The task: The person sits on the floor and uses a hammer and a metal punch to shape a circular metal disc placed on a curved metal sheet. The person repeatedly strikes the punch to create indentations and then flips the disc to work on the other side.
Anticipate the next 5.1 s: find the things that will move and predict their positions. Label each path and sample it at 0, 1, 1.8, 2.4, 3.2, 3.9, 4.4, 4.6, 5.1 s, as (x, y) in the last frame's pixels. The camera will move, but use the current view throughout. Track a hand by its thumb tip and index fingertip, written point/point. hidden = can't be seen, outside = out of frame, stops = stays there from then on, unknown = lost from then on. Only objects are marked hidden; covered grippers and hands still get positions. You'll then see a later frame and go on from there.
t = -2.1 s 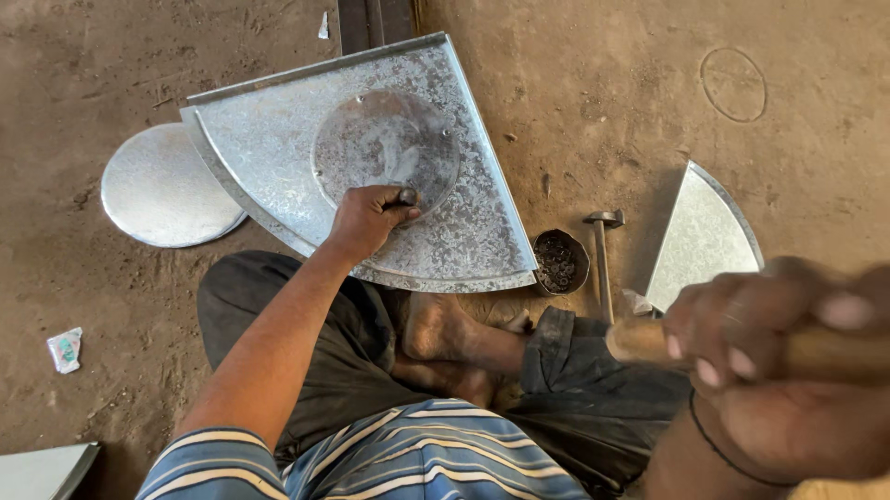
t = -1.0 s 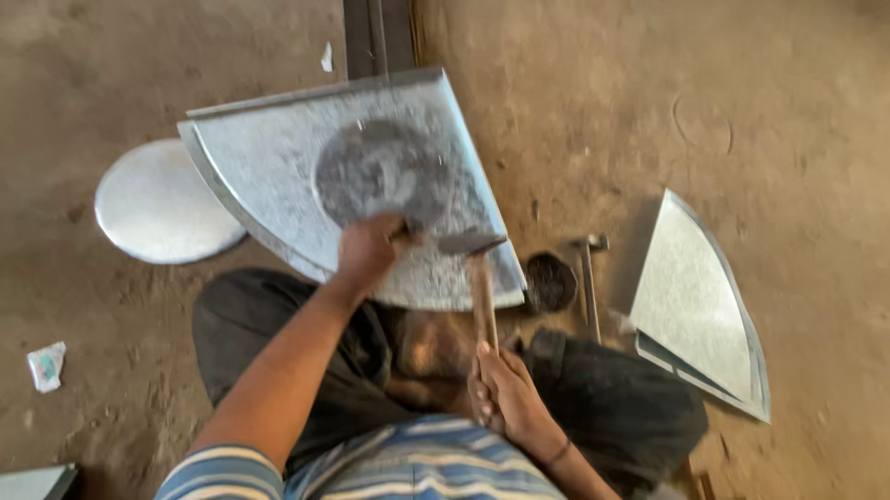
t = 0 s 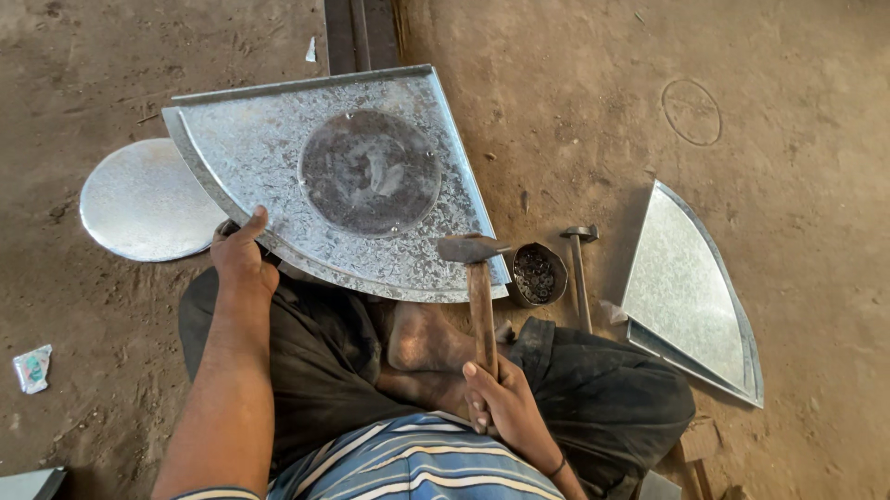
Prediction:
large wooden-handled hammer: (480, 308) (549, 200) (711, 345) (695, 331) (479, 280) (478, 240) (443, 223) (433, 264) (449, 281)
left hand: (266, 194)/(234, 200) (263, 195)/(231, 196) (266, 200)/(237, 200) (266, 199)/(241, 192) (259, 197)/(234, 207) (340, 226)/(313, 218) (338, 227)/(314, 226) stops
right hand: (471, 366)/(481, 385) (534, 292)/(519, 300) (573, 327)/(537, 320) (549, 310)/(519, 305) (464, 326)/(465, 340) (485, 266)/(477, 289) (455, 279)/(471, 286) (439, 294)/(451, 296) (460, 284)/(453, 309)

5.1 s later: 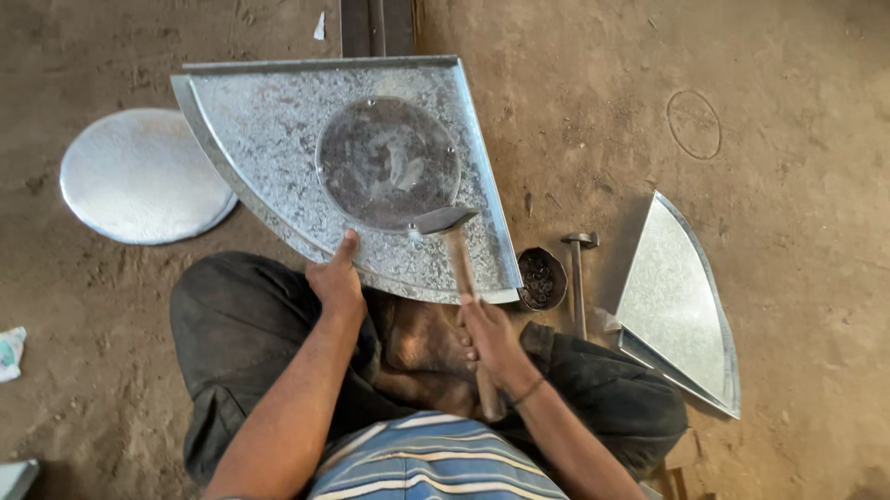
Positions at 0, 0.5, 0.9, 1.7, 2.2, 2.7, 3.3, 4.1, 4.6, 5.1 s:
quarter-circle metal tray with riveted disc: (366, 172) (366, 173) (369, 172) (394, 122) (366, 175) stops
large wooden-handled hammer: (464, 285) (501, 247) (458, 281) (649, 324) (491, 318) (479, 337) (498, 352) (472, 297) (476, 292) (467, 278)
short steel punch: hidden hidden hidden hidden hidden hidden (371, 214) (405, 213) (408, 220) (384, 166)
left hand: (353, 220)/(330, 216) (352, 218)/(333, 208) (352, 214)/(334, 220) (370, 156)/(358, 178) (362, 231)/(348, 230) (339, 249)/(316, 248) (368, 205)/(387, 208) (416, 221)/(412, 210) (419, 230)/(414, 215) (400, 170)/(392, 177)
right hand: (478, 289)/(466, 313) (492, 273)/(491, 293) (456, 295)/(465, 311) (606, 320)/(595, 326) (473, 314)/(480, 326) (465, 342)/(466, 350) (486, 383)/(483, 386) (474, 315)/(472, 333) (483, 305)/(480, 320) (479, 288)/(468, 305)

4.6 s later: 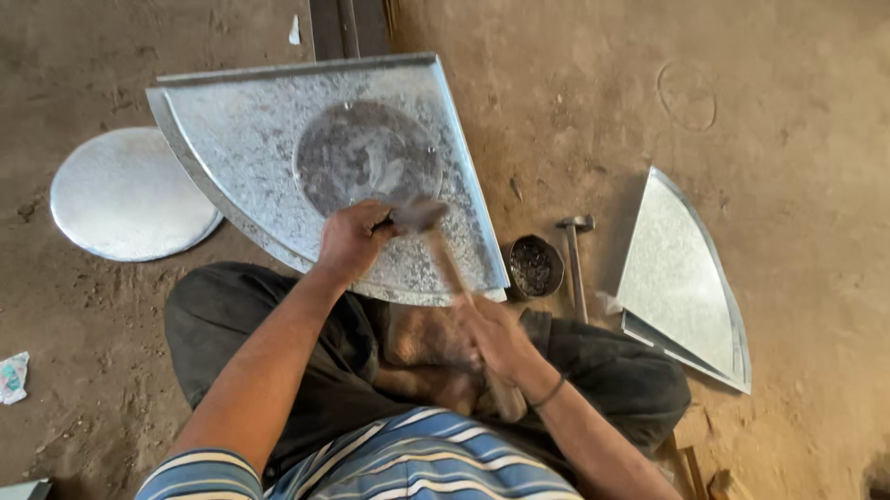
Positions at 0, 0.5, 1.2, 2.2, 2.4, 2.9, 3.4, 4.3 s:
large wooden-handled hammer: (456, 285) (450, 273) (438, 284) (483, 308) (464, 275) (444, 279) (446, 279) (416, 326)
short steel punch: (391, 218) (363, 165) (362, 169) (368, 182) (369, 182) (372, 181) (376, 173) (380, 228)
left hand: (403, 227)/(396, 212) (379, 168)/(373, 176) (382, 173)/(373, 174) (384, 200)/(360, 181) (384, 202)/(362, 177) (387, 197)/(365, 179) (394, 191)/(368, 169) (384, 233)/(372, 220)
right hand: (466, 297)/(466, 312) (464, 280)/(456, 298) (443, 300)/(447, 316) (480, 331)/(472, 345) (462, 291)/(459, 314) (443, 296)/(450, 313) (442, 292)/(452, 311) (506, 235)/(512, 236)

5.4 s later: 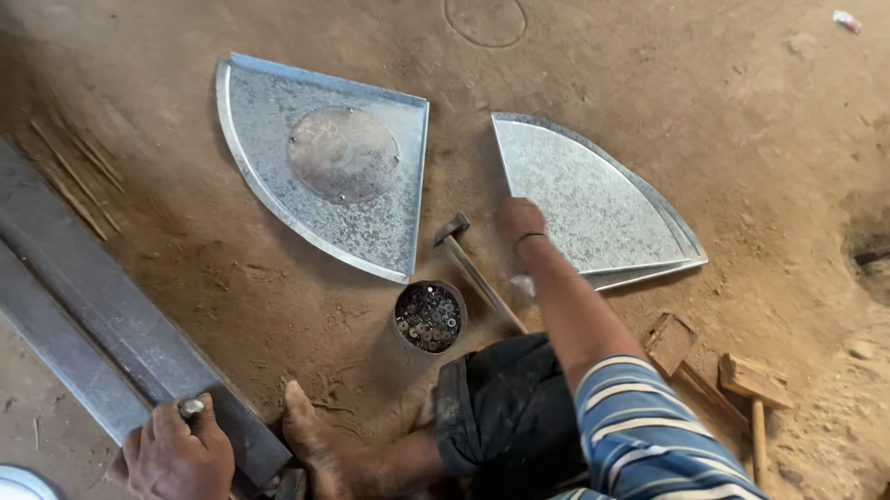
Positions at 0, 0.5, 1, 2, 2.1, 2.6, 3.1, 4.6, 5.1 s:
plain quarter-circle metal tray: (587, 206) (544, 183) (52, 331) (134, 407) (132, 426) (117, 453) (103, 448) (118, 419) (122, 416)
round metal disc: (19, 486) (19, 486) (19, 486) outside outside outside (163, 379) (182, 373) (178, 378)
short steel punch: (192, 410) (203, 389) outside outside outside outside outside (102, 496) (110, 491)
left hand: (204, 399)/(187, 417) (211, 392)/(193, 397) (37, 477)/(57, 484) outside outside outside outside (107, 487)/(93, 464) (116, 486)/(102, 462)
right hand: (476, 210)/(499, 217) (485, 187)/(490, 186) (239, 390)/(237, 377) (284, 494)/(298, 472) (295, 485)/(306, 460) (260, 484)/(270, 418) (258, 449)/(258, 375) (259, 426)/(261, 386) (263, 423)/(262, 389)

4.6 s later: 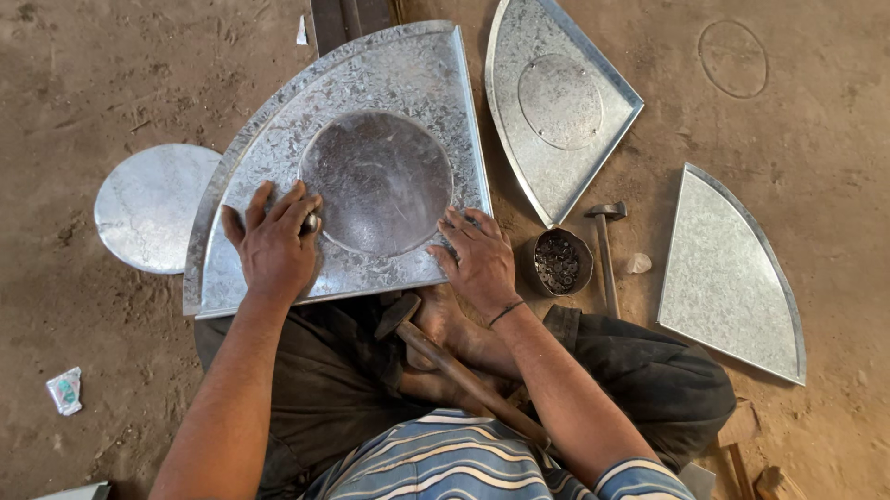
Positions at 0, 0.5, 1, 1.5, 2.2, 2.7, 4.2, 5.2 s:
short steel punch: (311, 222) (311, 225) (311, 227) (309, 228) (310, 229) (335, 346) hidden hidden
left hand: (318, 219)/(319, 197) (316, 224)/(318, 201) (318, 221)/(319, 203) (318, 222)/(319, 207) (320, 221)/(320, 209) (345, 335)/(327, 340) (345, 318)/(334, 298) (346, 284)/(309, 227)
right hand: (429, 251)/(443, 225) (432, 250)/(444, 227) (433, 251)/(443, 230) (433, 252)/(442, 232) (437, 252)/(446, 233) (572, 257)/(569, 255) (534, 270)/(530, 265) (447, 255)/(449, 250)

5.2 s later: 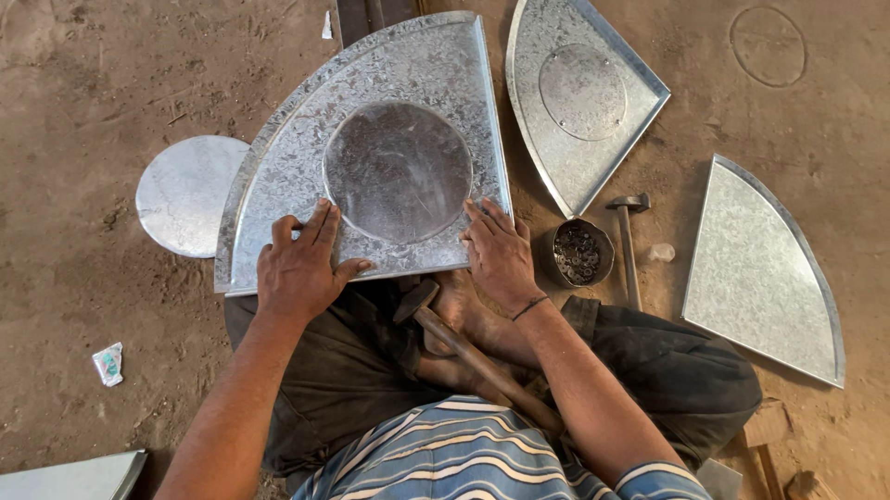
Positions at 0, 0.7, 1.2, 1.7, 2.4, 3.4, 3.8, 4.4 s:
plain quarter-circle metal tray: (380, 167) (380, 167) (383, 165) (374, 131) (392, 155) stops
round metal disc: (398, 172) (399, 173) (400, 169) (407, 128) (409, 154) stops
large wooden-handled hammer: (470, 356) (470, 356) (470, 356) (470, 356) (470, 356) (489, 356) (472, 264) (467, 275)
left hand: (368, 266)/(333, 211) (373, 276)/(346, 215) (353, 262)/(388, 231) (367, 217)/(400, 186) (368, 254)/(403, 215) (375, 255)/(400, 222) (373, 255)/(400, 222) (375, 252)/(404, 214)
right hand: (466, 240)/(468, 235) (472, 236)/(470, 236) (473, 296)/(472, 291) (418, 221)/(422, 216) (452, 233)/(450, 237) (490, 383)/(498, 381) (475, 284)/(475, 298) (467, 280)/(479, 300)

